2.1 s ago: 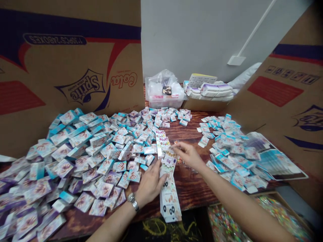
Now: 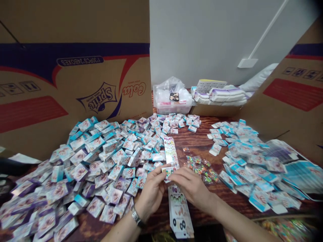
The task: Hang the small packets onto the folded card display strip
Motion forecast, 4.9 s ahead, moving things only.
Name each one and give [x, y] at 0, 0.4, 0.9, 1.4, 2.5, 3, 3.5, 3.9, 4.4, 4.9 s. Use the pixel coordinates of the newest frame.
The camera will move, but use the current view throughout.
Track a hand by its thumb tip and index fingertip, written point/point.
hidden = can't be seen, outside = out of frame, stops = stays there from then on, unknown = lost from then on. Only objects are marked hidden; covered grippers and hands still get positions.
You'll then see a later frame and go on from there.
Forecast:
nail sticker strip: [168, 173] [173, 171] [195, 155] [207, 147] [190, 148] [187, 150] [171, 163] [165, 175] [166, 175] hidden
small blue and white carton: [215, 149] [215, 149] [215, 149] [209, 145] [169, 174] [164, 173] [161, 174] [160, 181] [163, 180] [163, 179]
left hand: [170, 172]/[171, 168] [171, 178]/[170, 169] [175, 178]/[174, 173] [179, 176]/[179, 174] [166, 179]/[167, 166] [164, 179]/[162, 165] [164, 179]/[161, 168] [162, 186]/[162, 172] [158, 187]/[162, 171] [159, 187]/[161, 170]
right hand: [176, 181]/[167, 178] [174, 175]/[170, 169] [213, 144]/[214, 144] [208, 148]/[209, 149] [190, 148]/[191, 150] [185, 148]/[185, 146] [176, 163]/[173, 162] [172, 183]/[167, 186] [170, 175]/[168, 170] [171, 185]/[165, 181]

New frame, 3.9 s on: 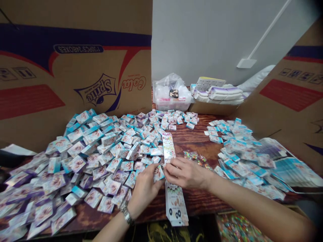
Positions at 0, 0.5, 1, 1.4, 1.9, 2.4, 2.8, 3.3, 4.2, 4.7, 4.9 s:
nail sticker strip: hidden hidden hidden hidden hidden hidden [169, 159] [170, 159] [178, 143] [170, 171] [173, 168]
left hand: [161, 177]/[161, 164] [156, 178]/[161, 163] [158, 178]/[160, 162] [161, 179]/[165, 168] [162, 178]/[161, 161] [162, 177]/[158, 159] [149, 144]/[144, 128] [168, 185]/[172, 173] [171, 177]/[170, 165] [162, 161]/[172, 165] [178, 181]/[179, 174]
right hand: [171, 174]/[165, 177] [169, 167]/[167, 162] [169, 175]/[164, 171] [170, 171]/[168, 162] [167, 170]/[165, 166] [168, 182]/[163, 167] [173, 174]/[167, 155] [172, 172]/[168, 161] [194, 141]/[187, 135] [182, 178]/[171, 173] [180, 154]/[174, 152]

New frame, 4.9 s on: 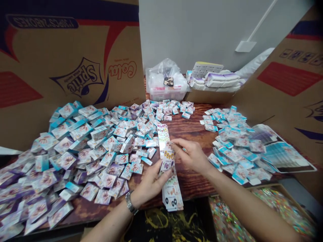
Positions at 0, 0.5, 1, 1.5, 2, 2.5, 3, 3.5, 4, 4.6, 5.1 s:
nail sticker strip: [168, 159] [165, 164] [169, 167] [171, 169] [168, 167] [176, 168] [185, 158] [209, 163] [201, 169] [205, 159] [183, 156]
small blue and white carton: hidden hidden hidden hidden hidden hidden hidden [185, 139] [179, 133] [167, 159] [169, 173]
bunch of blue and white cartons: hidden hidden [237, 153] [237, 153] [231, 156] [197, 140] [191, 143] stops
bunch of colorful candy packets: [192, 151] [192, 151] [192, 151] [190, 151] [194, 168] stops
left hand: [172, 172]/[173, 165] [165, 162]/[168, 160] [170, 168]/[170, 168] [176, 171]/[175, 170] [173, 169]/[171, 168] [180, 171]/[179, 171] [185, 160]/[184, 145] [190, 141]/[197, 137] [187, 134]/[180, 125] [162, 157]/[161, 156] [167, 166]/[171, 162]
right hand: [174, 145]/[168, 143] [169, 173]/[163, 171] [177, 165]/[174, 159] [181, 156]/[178, 145] [227, 151]/[233, 144] [188, 137]/[189, 131] [189, 162]/[185, 160] [211, 162]/[209, 164] [204, 171]/[199, 169] [204, 159]/[201, 158] [185, 156]/[179, 150]

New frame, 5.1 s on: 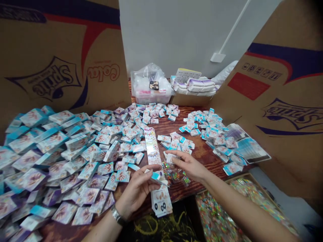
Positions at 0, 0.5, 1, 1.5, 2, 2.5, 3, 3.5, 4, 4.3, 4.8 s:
nail sticker strip: [170, 158] [164, 157] [155, 165] [158, 169] [155, 166] hidden hidden hidden hidden hidden hidden
small blue and white carton: [157, 177] [151, 170] [148, 171] [148, 176] [152, 173] [154, 170] [155, 169] [153, 172] [155, 169] [153, 168] [150, 164]
left hand: [154, 170]/[158, 166] [145, 164]/[147, 160] [147, 177]/[149, 162] [152, 185]/[154, 164] [151, 180]/[154, 162] [148, 177]/[154, 161] [149, 176]/[156, 160] [151, 178]/[156, 165] [150, 177]/[155, 163] [151, 175]/[153, 160] [150, 176]/[148, 159]
right hand: [171, 159]/[166, 153] [168, 160]/[163, 158] [165, 166]/[157, 166] [167, 183]/[155, 186] [165, 170]/[154, 169] [158, 167]/[160, 161] [162, 174]/[155, 166] [160, 172]/[155, 172] [159, 170]/[154, 166] [158, 168]/[153, 167] [156, 182]/[150, 170]

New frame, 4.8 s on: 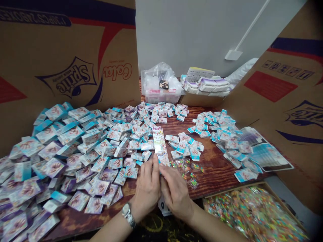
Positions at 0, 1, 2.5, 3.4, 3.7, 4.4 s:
nail sticker strip: hidden [160, 152] [154, 175] [156, 165] [157, 166] [163, 165]
left hand: [158, 175]/[158, 158] [157, 177]/[162, 168] [149, 149]/[161, 152] [163, 180]/[163, 162] [156, 163]/[160, 162] [166, 168]/[166, 157]
right hand: [165, 182]/[159, 169] [163, 164]/[159, 152] [169, 200]/[161, 200] [166, 176]/[157, 171] [164, 173]/[158, 171] [181, 147]/[179, 150]

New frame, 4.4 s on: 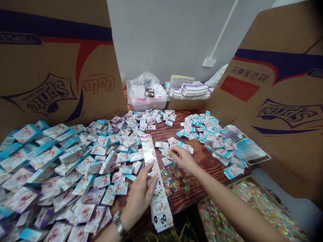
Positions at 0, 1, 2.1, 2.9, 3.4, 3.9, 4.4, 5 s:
nail sticker strip: [152, 175] [164, 164] [194, 175] [164, 174] [161, 174] hidden hidden hidden
small blue and white carton: [168, 161] [167, 152] [158, 177] [156, 183] [155, 182] [155, 179] [155, 182] [154, 179]
left hand: [155, 178]/[155, 166] [173, 175]/[164, 154] [160, 182]/[157, 169] [155, 191]/[155, 175] [154, 190]/[155, 172] [151, 188]/[153, 172] [154, 188]/[156, 172] [151, 189]/[151, 171]
right hand: [169, 154]/[168, 157] [169, 164]/[167, 168] [193, 173]/[198, 177] [170, 184]/[164, 182] [165, 177]/[160, 171] [161, 180]/[158, 175] [162, 182]/[156, 178] [159, 178]/[156, 174]

